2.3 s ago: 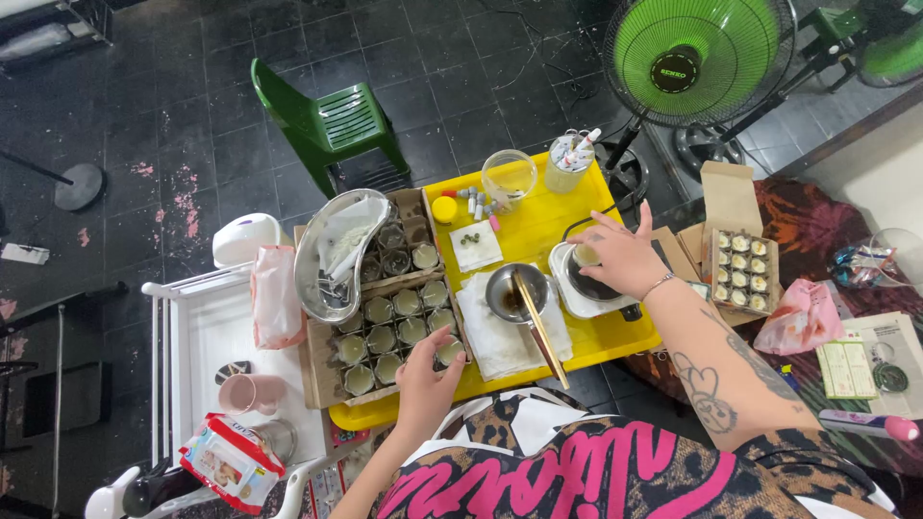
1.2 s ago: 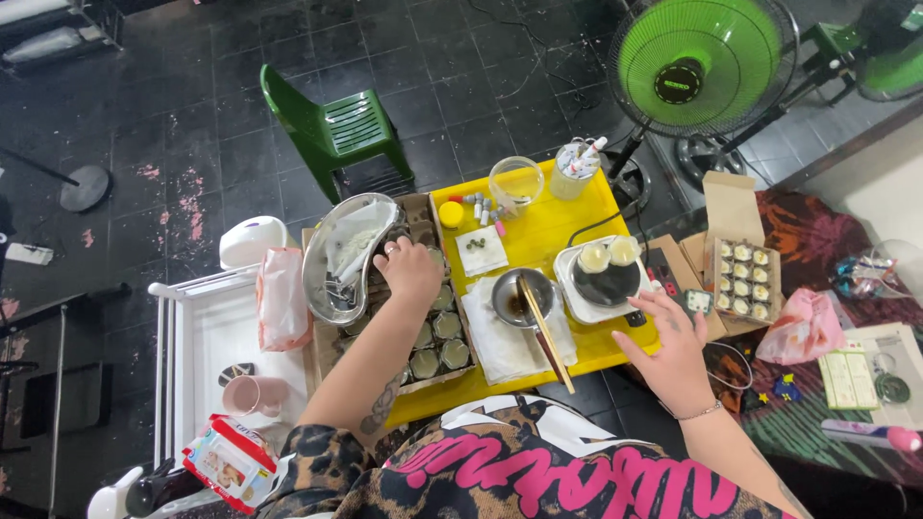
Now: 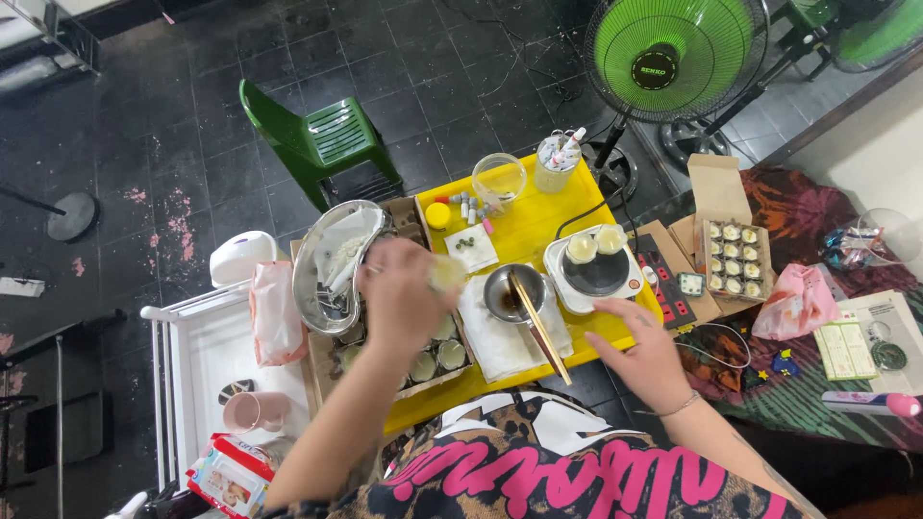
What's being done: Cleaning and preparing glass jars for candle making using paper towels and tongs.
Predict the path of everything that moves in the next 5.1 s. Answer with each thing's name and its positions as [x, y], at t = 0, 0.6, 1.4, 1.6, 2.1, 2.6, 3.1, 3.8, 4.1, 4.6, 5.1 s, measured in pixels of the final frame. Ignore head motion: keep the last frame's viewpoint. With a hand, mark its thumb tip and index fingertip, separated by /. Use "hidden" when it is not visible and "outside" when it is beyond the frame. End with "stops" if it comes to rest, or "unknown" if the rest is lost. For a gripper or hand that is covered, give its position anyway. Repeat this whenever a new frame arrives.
small glass jar with wax: [446, 274] [554, 335] [637, 266] [632, 268] [624, 263] stops
left hand: [454, 294]/[432, 261] [563, 359]/[543, 323] [476, 346]/[458, 320] [476, 348]/[459, 321] [474, 351]/[460, 325] [470, 356]/[457, 329] [450, 354]/[438, 330] [441, 311]/[408, 294] [444, 310]/[413, 300] [436, 307]/[409, 298] [428, 314]/[428, 299]
right hand: [591, 341]/[598, 306] [559, 361]/[561, 314] [628, 279]/[652, 245] [618, 283]/[645, 248] [608, 277]/[632, 246] [614, 275]/[641, 238] [614, 281]/[650, 238] [628, 314]/[667, 275] [623, 320]/[660, 281] [613, 326]/[645, 286] [588, 331]/[590, 317]

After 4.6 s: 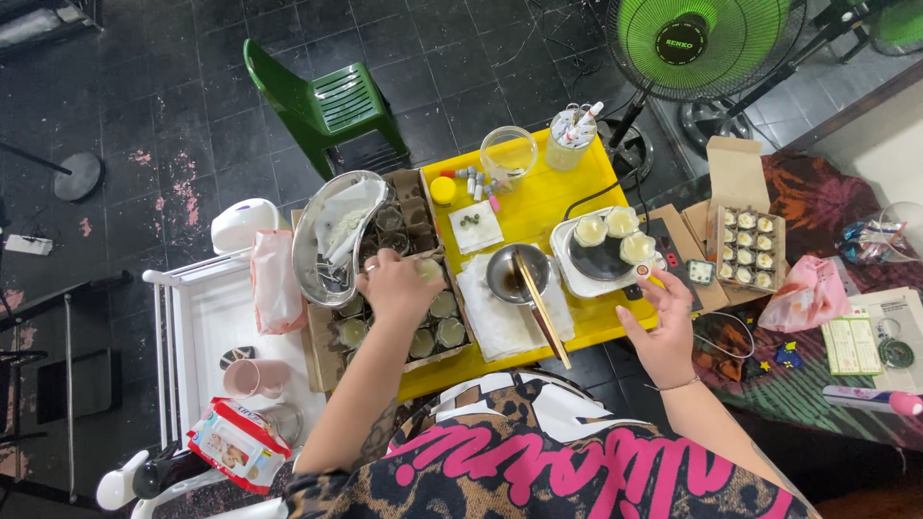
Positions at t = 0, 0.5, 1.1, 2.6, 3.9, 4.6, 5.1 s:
small glass jar with wax: [428, 271] [441, 284] [498, 279] [502, 276] [496, 282] [479, 261] [472, 252]
left hand: [441, 286]/[414, 275] [433, 292]/[433, 277] [499, 292]/[486, 273] [500, 287]/[491, 269] [497, 302]/[485, 272] [470, 259]/[470, 250] [465, 245]/[466, 245]
right hand: [621, 312]/[657, 273] [595, 316]/[599, 303] [510, 348]/[524, 272] [542, 310]/[531, 261] [555, 303]/[543, 258] [510, 349]/[496, 291] [508, 343]/[488, 298]

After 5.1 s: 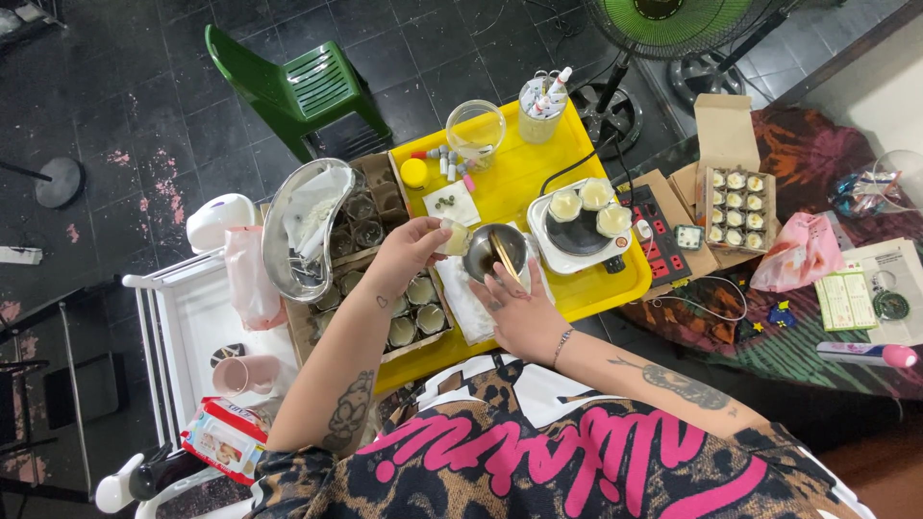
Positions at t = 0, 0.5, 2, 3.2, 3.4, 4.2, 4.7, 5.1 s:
small glass jar with wax: [451, 238] [467, 244] [466, 245] [471, 248] [474, 249] [467, 251] [481, 266] [483, 255]
wooden tongs: [505, 259] hidden [519, 293] [512, 285] [508, 280] [519, 295] stops
left hand: [447, 231]/[449, 230] [461, 235]/[466, 237] [458, 238]/[465, 236] [469, 256]/[469, 235] [470, 253]/[467, 238] [454, 249]/[462, 240] [485, 281]/[483, 245] [488, 272]/[481, 234]
right hand: [497, 327]/[475, 283] [492, 309]/[500, 277] [507, 299]/[507, 261] [492, 306]/[488, 256] [494, 305]/[487, 259] [510, 292]/[505, 270] [504, 303]/[498, 267] [531, 293]/[510, 261]

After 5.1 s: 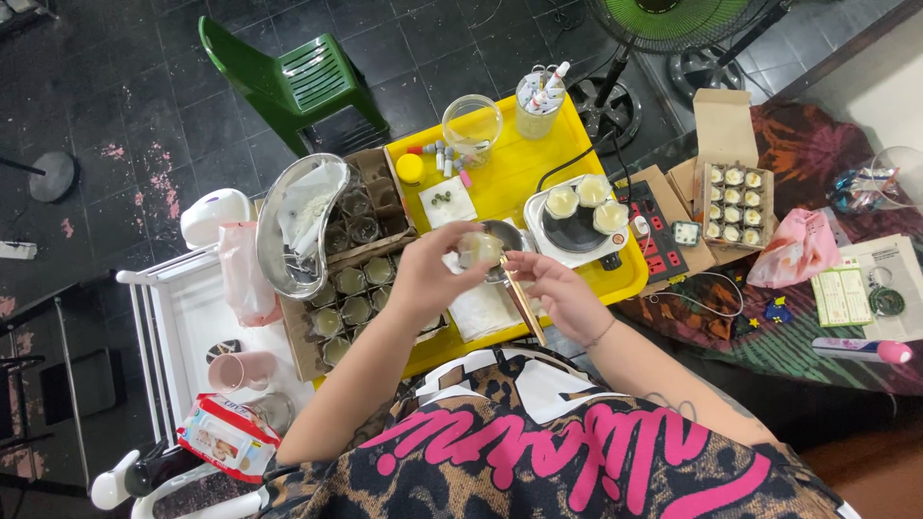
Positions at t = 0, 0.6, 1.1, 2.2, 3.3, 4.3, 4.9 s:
small glass jar with wax: [480, 251] [456, 249] [447, 253] [466, 249] [426, 266] [337, 378] [333, 376]
wooden tongs: [519, 294] [511, 278] [494, 250] stops
left hand: [486, 268]/[479, 230] [445, 243]/[454, 232] [437, 246]/[441, 233] [472, 264]/[456, 236] [431, 276]/[417, 254] [350, 386]/[324, 362] [347, 383]/[323, 359]
right hand: [529, 289]/[508, 257] [512, 309]/[492, 284] [493, 320]/[489, 266] [546, 251]/[516, 230] [497, 314]/[496, 299] [386, 251]/[385, 244] [408, 216]/[402, 206]

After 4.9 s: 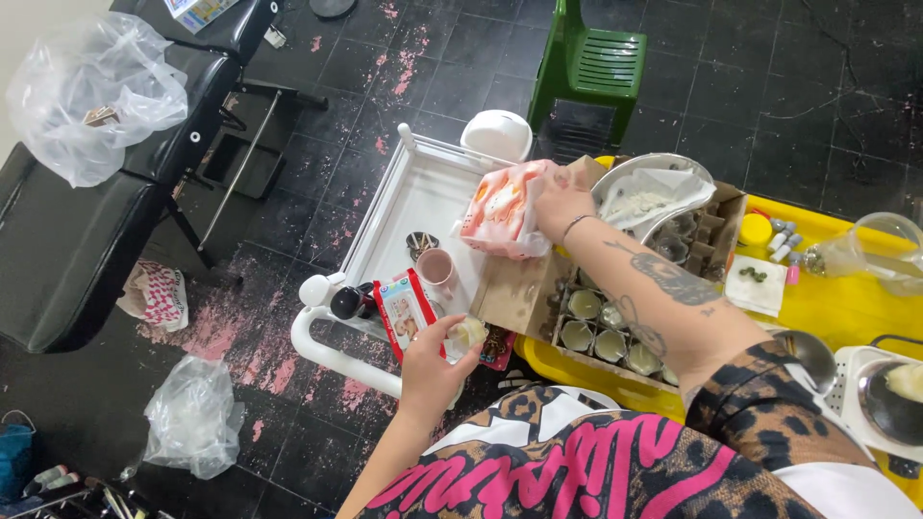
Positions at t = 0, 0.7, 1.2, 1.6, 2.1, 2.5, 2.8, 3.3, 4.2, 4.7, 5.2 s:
small glass jar with wax: [466, 336] [466, 337] [465, 337] [459, 339] [468, 331] [630, 331] [706, 298] [744, 279] [772, 245] [768, 289] [771, 277]
white paper towel: hidden hidden hidden [510, 196] [542, 257] [598, 311] [669, 291] [692, 306] [727, 265] [709, 301] [771, 266]
left hand: [478, 348]/[460, 317] [479, 349]/[460, 319] [478, 349]/[459, 319] [472, 353]/[451, 321] [478, 347]/[455, 307] [622, 355]/[620, 302] [711, 321]/[715, 273] [752, 299]/[759, 258] [785, 268]/[782, 231] [753, 309]/[781, 281] [763, 292]/[767, 259]
right hand: [551, 212]/[545, 201] [531, 202]/[527, 197] [528, 206]/[527, 203] [528, 182]/[529, 180] [613, 216]/[594, 216] [651, 279]/[627, 272] [714, 291]/[686, 261] [730, 270]/[701, 269] [781, 258]/[762, 250] [741, 275]/[715, 268] [833, 272]/[788, 244]

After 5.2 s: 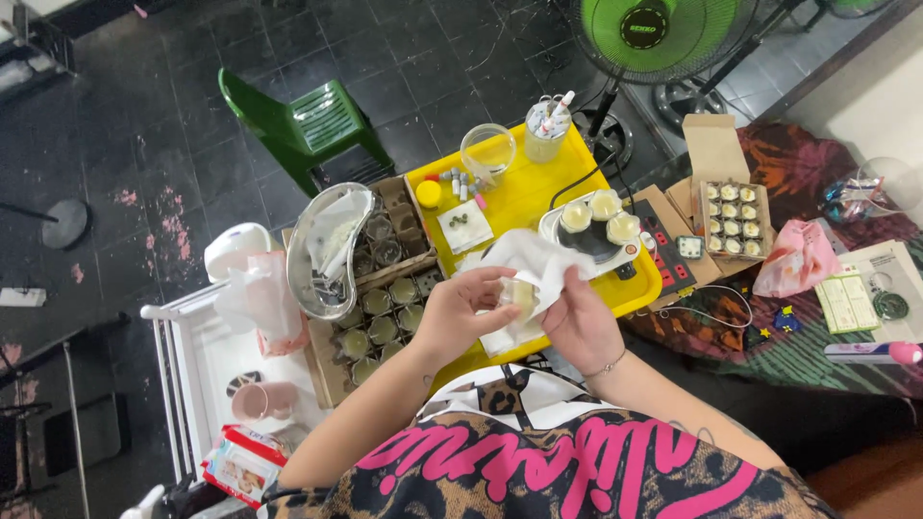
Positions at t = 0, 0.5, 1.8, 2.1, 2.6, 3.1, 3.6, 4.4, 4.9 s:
small glass jar with wax: [518, 296] [514, 309] [563, 267] [583, 258] stops
white paper towel: [531, 277] [527, 308] [566, 332] [611, 330] [609, 310] [607, 314] [601, 327] [628, 356] [592, 355]
left hand: [515, 313]/[515, 277] [510, 314]/[517, 283] [565, 289]/[568, 238] [576, 278]/[588, 233] [576, 273]/[590, 232] [579, 283]/[567, 218] [576, 288]/[535, 210] [548, 298]/[516, 242] [445, 317]/[418, 302]
right hand: [574, 266]/[540, 250] [541, 314]/[537, 294] [591, 332]/[586, 322] [613, 315]/[629, 270] [600, 294]/[621, 238] [596, 299]/[614, 239] [590, 315]/[609, 252] [604, 337]/[598, 335] [566, 335]/[559, 334]

